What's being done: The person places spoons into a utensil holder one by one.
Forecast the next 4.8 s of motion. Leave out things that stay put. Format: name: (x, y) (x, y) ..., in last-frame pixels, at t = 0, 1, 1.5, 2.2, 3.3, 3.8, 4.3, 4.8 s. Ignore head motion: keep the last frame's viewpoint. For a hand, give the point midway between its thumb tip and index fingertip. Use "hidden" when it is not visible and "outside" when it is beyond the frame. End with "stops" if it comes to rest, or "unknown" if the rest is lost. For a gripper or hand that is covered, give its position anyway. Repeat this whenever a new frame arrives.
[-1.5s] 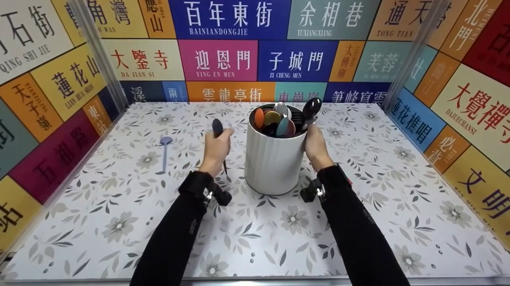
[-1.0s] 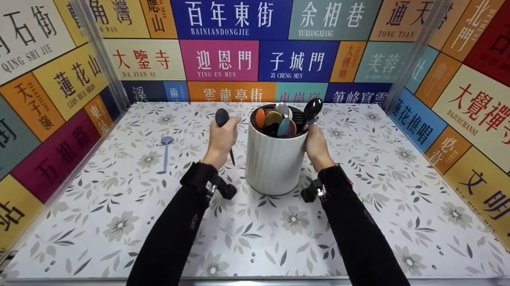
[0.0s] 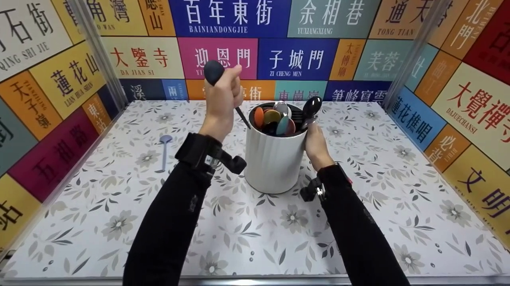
dark gray spoon: (230, 98) (249, 108) (256, 113) (261, 115) hidden hidden hidden hidden
left hand: (240, 75) (261, 84) (270, 90) (277, 91) (256, 77) (218, 97) (199, 115) (181, 140)

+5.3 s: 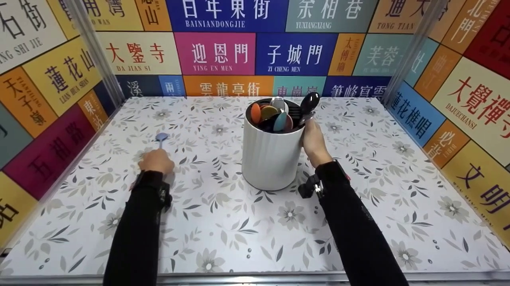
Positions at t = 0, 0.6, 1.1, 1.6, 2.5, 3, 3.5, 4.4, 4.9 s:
light blue spoon: (159, 151) (165, 152) (165, 160) (177, 149) (196, 128) (212, 129) (224, 117) (232, 85) (239, 89)
left hand: (173, 159) (172, 156) (176, 160) (184, 154) (209, 125) (224, 115) (238, 106) (244, 70) (250, 79)

